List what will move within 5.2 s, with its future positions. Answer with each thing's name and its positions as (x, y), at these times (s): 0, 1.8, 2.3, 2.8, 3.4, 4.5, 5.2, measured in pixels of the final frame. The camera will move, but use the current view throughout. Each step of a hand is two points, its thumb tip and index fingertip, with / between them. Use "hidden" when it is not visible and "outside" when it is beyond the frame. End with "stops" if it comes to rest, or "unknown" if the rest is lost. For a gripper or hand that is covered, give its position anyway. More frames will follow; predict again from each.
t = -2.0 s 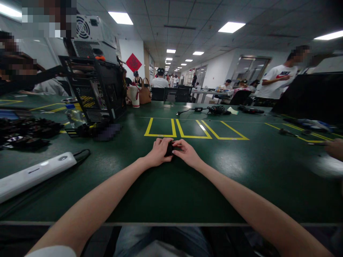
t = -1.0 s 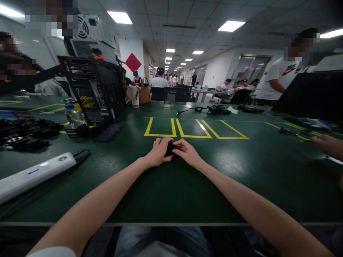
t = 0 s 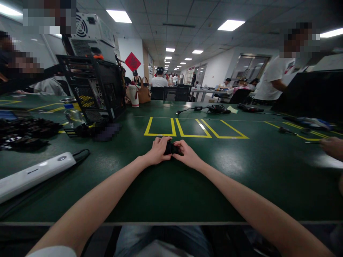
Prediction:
small black plastic part: (170, 148) (118, 245) (49, 190) (122, 161) (171, 141) stops
right hand: (175, 155)/(175, 146) outside/(129, 223) (219, 180)/(215, 175) (215, 180)/(214, 175) (173, 137)/(172, 138) (174, 145)/(173, 139) (174, 144)/(172, 138)

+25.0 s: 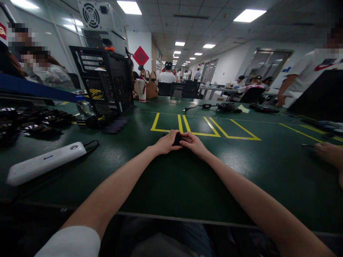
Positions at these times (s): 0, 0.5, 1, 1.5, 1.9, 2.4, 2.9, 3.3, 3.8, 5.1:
small black plastic part: (178, 139) (178, 139) (179, 139) (178, 140) (178, 138) (175, 153) (140, 206) (100, 195) (57, 184) (179, 141)
left hand: (181, 147)/(181, 133) (182, 147)/(181, 133) (182, 148)/(181, 133) (182, 145)/(178, 136) (182, 143)/(177, 131) (177, 163)/(176, 143) (138, 224)/(158, 198) (107, 200)/(115, 183) (70, 184)/(75, 170) (183, 150)/(183, 133)
right hand: (181, 143)/(181, 136) (182, 145)/(181, 136) (182, 146)/(180, 138) (184, 147)/(184, 135) (182, 147)/(186, 136) (180, 165)/(178, 149) (140, 229)/(150, 181) (167, 209)/(171, 179) (233, 184)/(234, 176) (182, 141)/(181, 138)

